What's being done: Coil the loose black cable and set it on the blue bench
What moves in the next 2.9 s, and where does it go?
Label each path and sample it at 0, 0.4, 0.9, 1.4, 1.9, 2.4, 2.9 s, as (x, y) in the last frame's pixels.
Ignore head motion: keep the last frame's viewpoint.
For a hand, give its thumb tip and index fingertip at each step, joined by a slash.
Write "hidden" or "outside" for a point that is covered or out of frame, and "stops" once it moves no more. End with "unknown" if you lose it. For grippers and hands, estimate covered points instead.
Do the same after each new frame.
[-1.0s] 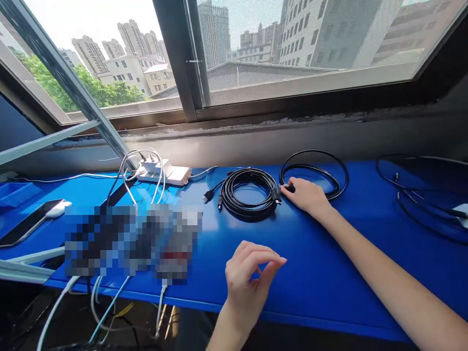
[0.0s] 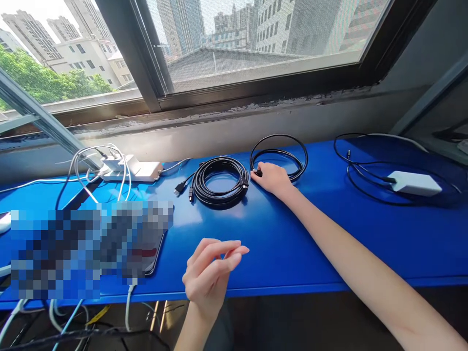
loosely looped black cable: (279, 159) (279, 159) (278, 159) (277, 160) (276, 160) (284, 158) (270, 24)
left hand: (237, 251)/(244, 262) (233, 251)/(238, 268) (230, 248)/(231, 260) (228, 247)/(229, 253) (233, 252)/(234, 258) (241, 243)/(248, 246) unknown
right hand: (252, 171)/(256, 175) (252, 171)/(256, 175) (251, 172)/(256, 174) (250, 173)/(255, 177) (248, 176)/(254, 179) (252, 166)/(255, 173) (235, 79)/(248, 108)

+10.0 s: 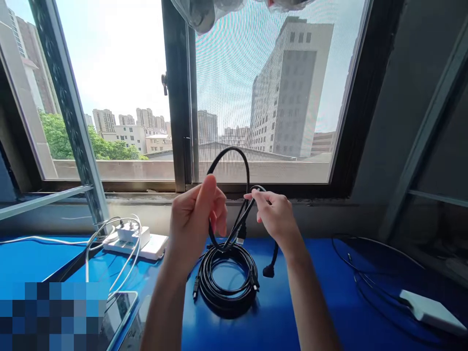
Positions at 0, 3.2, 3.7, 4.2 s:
loosely looped black cable: (235, 205) (240, 241) (231, 236) (228, 231)
left hand: (220, 173)/(217, 219) (219, 196)/(215, 216) (198, 201)/(184, 216) (199, 189)/(184, 203)
right hand: (251, 190)/(243, 201) (368, 184)/(407, 191) (351, 175)/(385, 196) (316, 170)/(314, 172)

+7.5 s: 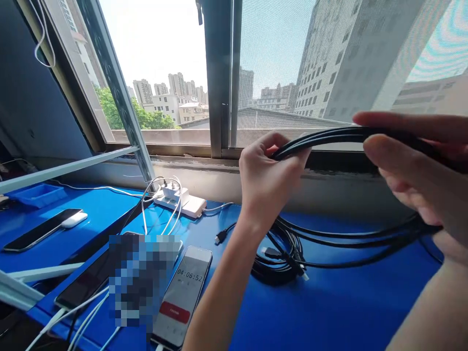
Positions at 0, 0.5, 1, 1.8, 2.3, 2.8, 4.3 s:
loosely looped black cable: (351, 190) (382, 149) (353, 152) (301, 147) (312, 167) (311, 176) (309, 181)
left hand: (306, 144)/(292, 164) (317, 166)/(308, 193) (349, 176)/(333, 202) (287, 105)/(259, 156) (321, 127)/(278, 164) (291, 98)/(266, 169) (289, 117)/(254, 166)

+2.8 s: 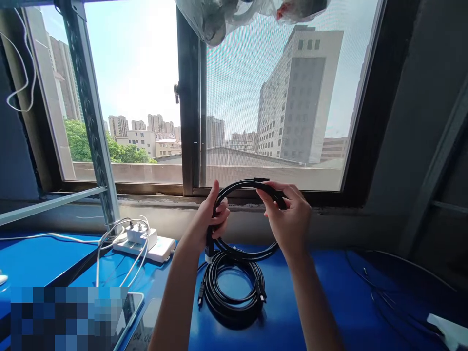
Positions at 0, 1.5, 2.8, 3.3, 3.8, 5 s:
loosely looped black cable: (246, 218) (245, 221) (237, 275) stops
left hand: (225, 175)/(218, 214) (228, 182)/(212, 211) (213, 265)/(216, 261) (212, 266)/(216, 256) (212, 264)/(212, 254) (212, 272)/(207, 266)
right hand: (258, 187)/(259, 187) (253, 190)/(265, 172) (240, 256)/(242, 254) (241, 255)/(244, 251) (253, 256)/(256, 257) (253, 267)/(256, 269)

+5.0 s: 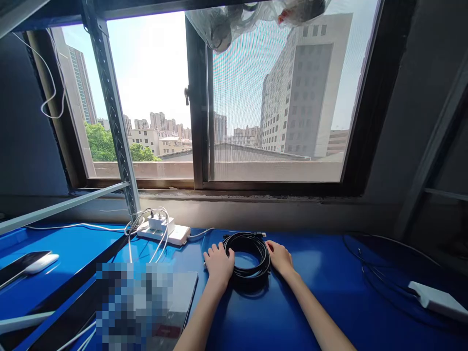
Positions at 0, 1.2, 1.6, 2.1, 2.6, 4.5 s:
left hand: (225, 249)/(220, 246) (226, 249)/(221, 247) (226, 250)/(221, 246) (226, 249)/(221, 246) (226, 250)/(221, 248) (239, 235)/(243, 236)

